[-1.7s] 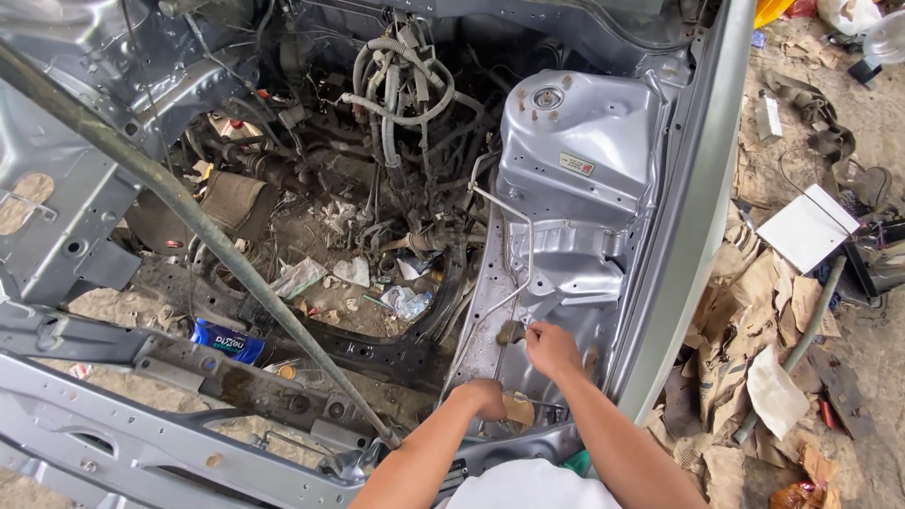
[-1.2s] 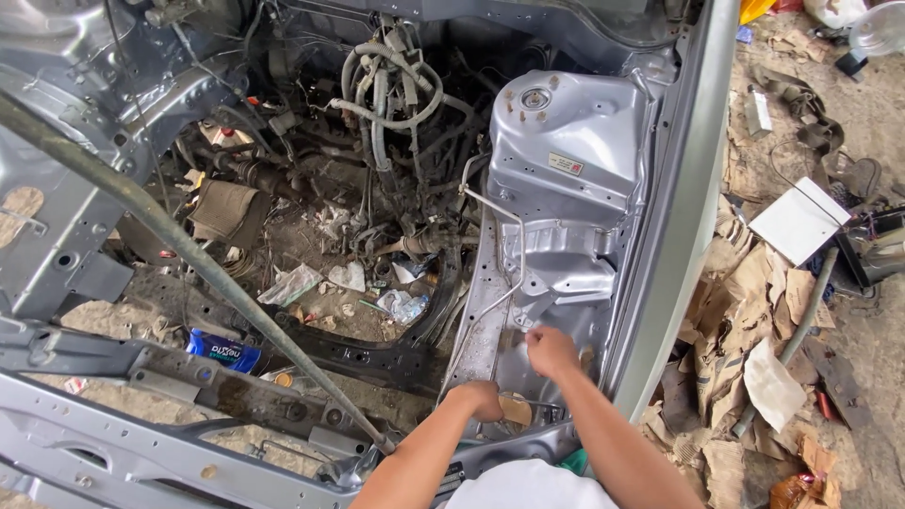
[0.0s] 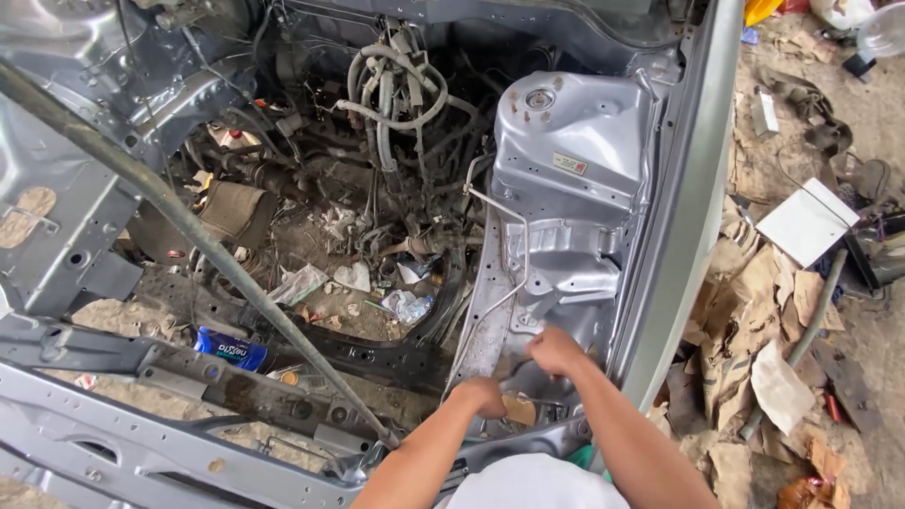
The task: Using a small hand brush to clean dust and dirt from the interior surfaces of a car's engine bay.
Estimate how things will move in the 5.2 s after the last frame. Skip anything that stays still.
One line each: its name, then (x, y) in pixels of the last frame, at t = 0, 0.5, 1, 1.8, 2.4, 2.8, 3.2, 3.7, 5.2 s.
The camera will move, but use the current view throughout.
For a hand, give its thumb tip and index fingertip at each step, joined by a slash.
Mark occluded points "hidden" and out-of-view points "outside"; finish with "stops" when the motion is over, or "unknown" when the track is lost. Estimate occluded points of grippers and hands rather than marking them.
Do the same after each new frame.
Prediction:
small paintbrush with purple handle: (518, 359) (516, 357) (516, 354) (528, 367) (542, 370) (543, 372) (534, 311) (526, 312) (513, 312)
left hand: (499, 414)/(492, 395) (490, 402)/(476, 390) (484, 397)/(478, 388) (484, 402)/(475, 383) (479, 402)/(474, 386) (477, 397)/(474, 389) (477, 401)/(474, 393) (481, 404)/(478, 389) (512, 339)/(515, 346)
right hand: (535, 349)/(539, 361) (526, 355)/(524, 353) (528, 352)/(527, 352) (541, 355)/(538, 349) (538, 358)/(540, 355) (544, 355)/(549, 355) (552, 315)/(555, 307) (540, 335)/(535, 314) (525, 333)/(522, 325)

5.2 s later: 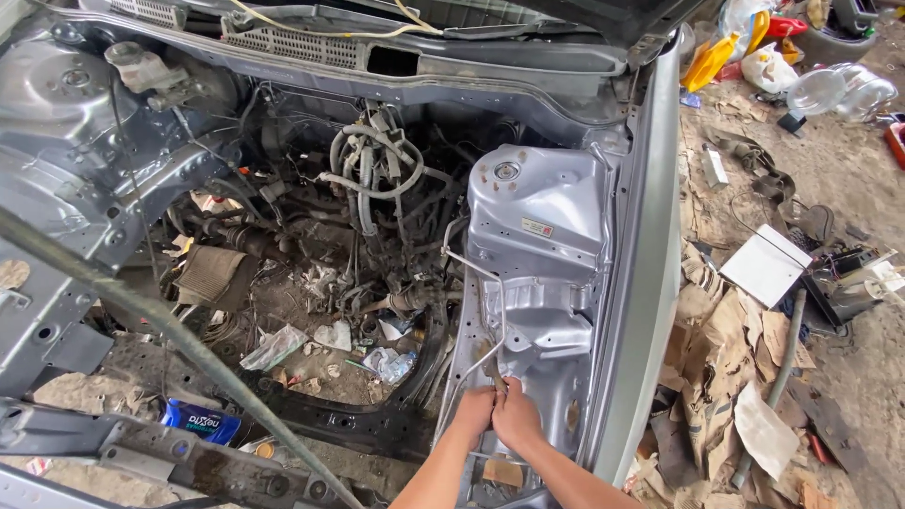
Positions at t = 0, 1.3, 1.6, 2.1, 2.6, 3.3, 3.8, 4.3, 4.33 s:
left hand: (493, 399)/(497, 406) (480, 386)/(481, 367) (485, 385)/(483, 375) (487, 393)/(480, 389) (484, 390)/(478, 381) (498, 403)/(493, 379) (512, 446)/(482, 428) (490, 456)/(488, 456) (491, 456)/(490, 455)
right hand: (505, 392)/(503, 383) (543, 375)/(539, 369) (544, 373)/(537, 366) (545, 374)/(539, 369) (543, 370)/(541, 371) (548, 385)/(545, 385) (506, 419)/(504, 424) (499, 386)/(506, 372) (498, 386)/(502, 382)

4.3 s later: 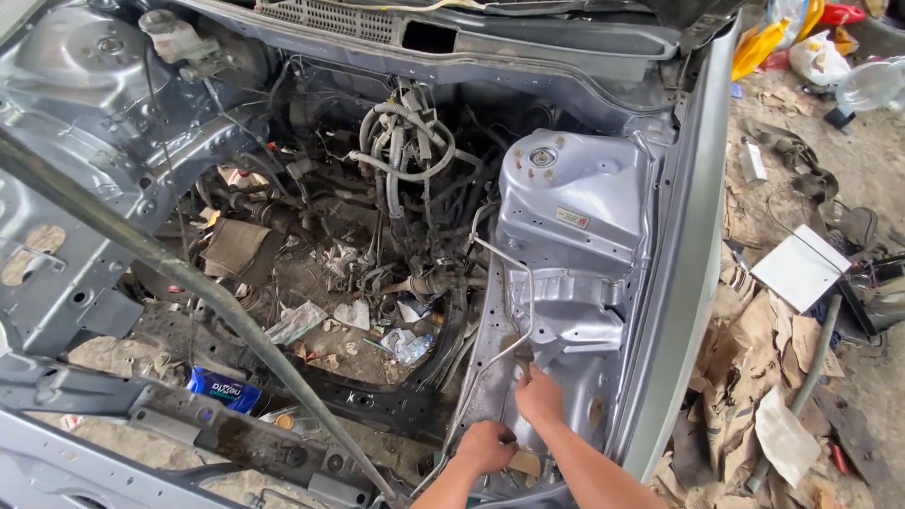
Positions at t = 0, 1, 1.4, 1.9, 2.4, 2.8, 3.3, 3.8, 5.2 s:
small paintbrush with purple handle: (522, 356) (518, 375) (528, 362) (534, 358) (478, 408) (481, 410) (500, 413) (471, 460) (501, 464)
left hand: (514, 447)/(512, 446) (517, 448)/(516, 446) (513, 445)/(511, 443) (481, 440)/(478, 438) (434, 406)/(451, 430) (427, 402)/(451, 431) (412, 416)/(443, 432) (397, 416)/(437, 415) (449, 411)/(464, 434)
right hand: (524, 378)/(528, 374) (529, 373)/(532, 395) (543, 364)/(541, 370) (545, 369)/(545, 365) (493, 401)/(494, 416) (493, 408)/(493, 414) (494, 416)/(507, 404) (468, 474)/(467, 464) (502, 478)/(498, 467)

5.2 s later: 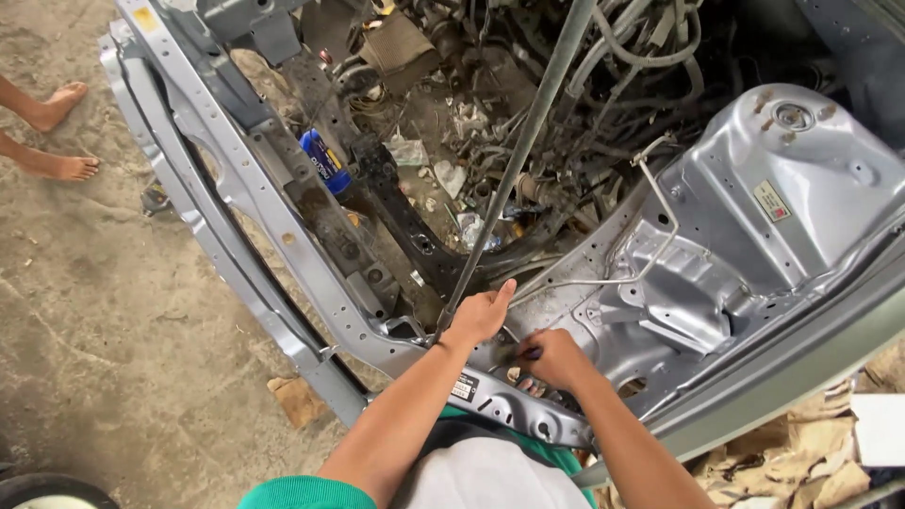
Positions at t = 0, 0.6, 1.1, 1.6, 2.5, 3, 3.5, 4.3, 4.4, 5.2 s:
small paintbrush with purple handle: (520, 356) (511, 356) (516, 341) (512, 335) (506, 334) (495, 336) (509, 321) (512, 315) (514, 316) (531, 326)
left hand: (514, 282)/(506, 312) (518, 283)/(501, 311) (519, 282)/(499, 310) (516, 284)/(495, 311) (499, 266)/(489, 294) (498, 266)/(489, 289) (493, 264)/(484, 289) (496, 267)/(488, 292) stops
right hand: (515, 366)/(515, 357) (505, 362)/(502, 358) (501, 353)/(508, 353) (503, 340)/(505, 337) (494, 336)/(491, 329) (487, 341)/(488, 331) (498, 322)/(501, 318) (505, 323)/(501, 317) (519, 322)/(511, 317) (526, 331)/(518, 323)

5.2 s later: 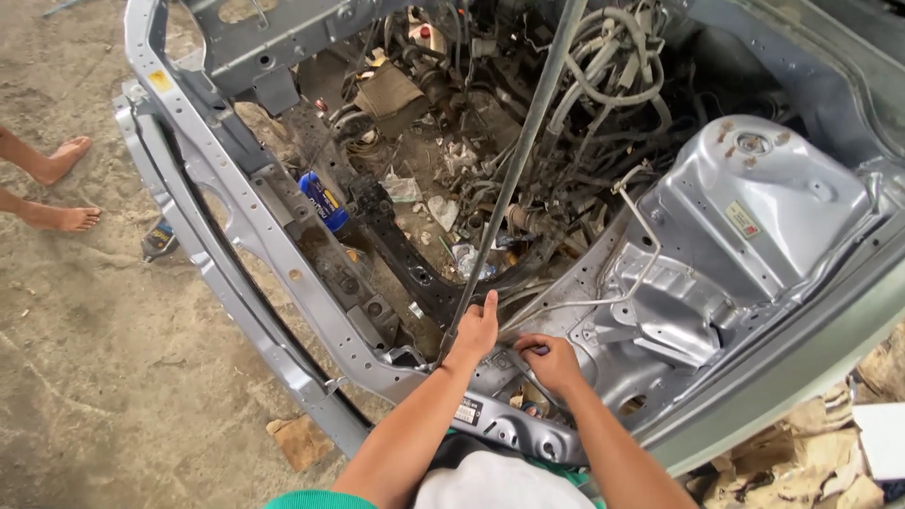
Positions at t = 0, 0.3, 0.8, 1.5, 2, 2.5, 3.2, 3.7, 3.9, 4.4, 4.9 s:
small paintbrush with purple handle: (527, 348) (533, 343) (560, 338) (559, 336) (550, 354) (549, 350) (556, 331) (572, 338) (578, 335) (603, 362) (595, 349)
right hand: (523, 354)/(515, 346) (530, 347)/(524, 342) (556, 329)/(565, 342) (546, 322)/(548, 328) (551, 349)/(545, 342) (555, 340)/(554, 333) (583, 326)/(584, 329) (589, 334)/(595, 335) (599, 334)/(603, 334) (615, 347)/(619, 355) (602, 335)/(605, 341)

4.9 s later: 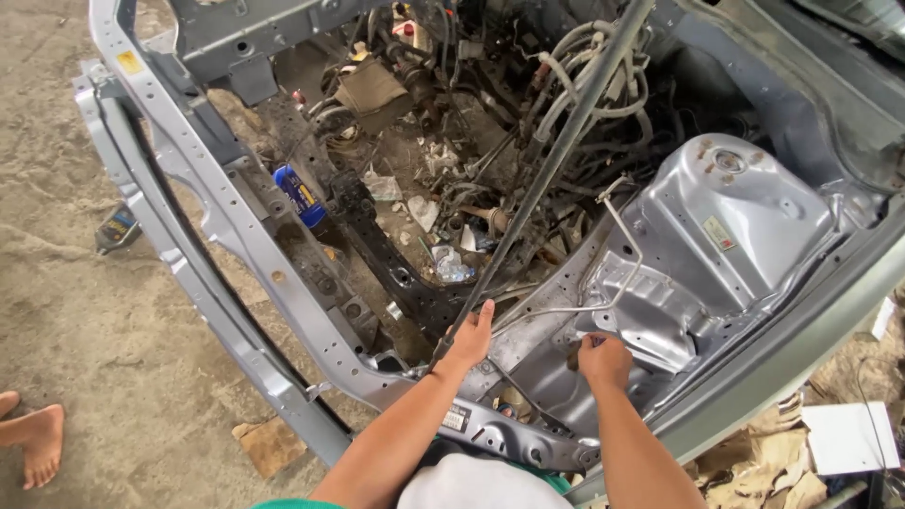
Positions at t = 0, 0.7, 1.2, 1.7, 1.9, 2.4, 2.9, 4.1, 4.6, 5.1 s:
small paintbrush with purple handle: (580, 353) (586, 382) (566, 345) (556, 375) (567, 342) (554, 362) (552, 360) (568, 354) (602, 339) (577, 348)
right hand: (587, 340)/(590, 346) (582, 354)/(590, 362) (569, 340)/(572, 342) (559, 357)/(573, 360) (581, 341)/(578, 352) (543, 359)/(546, 366) (567, 345)/(567, 362) (570, 361)/(566, 361) (595, 333)/(599, 342) (569, 348)/(568, 349)

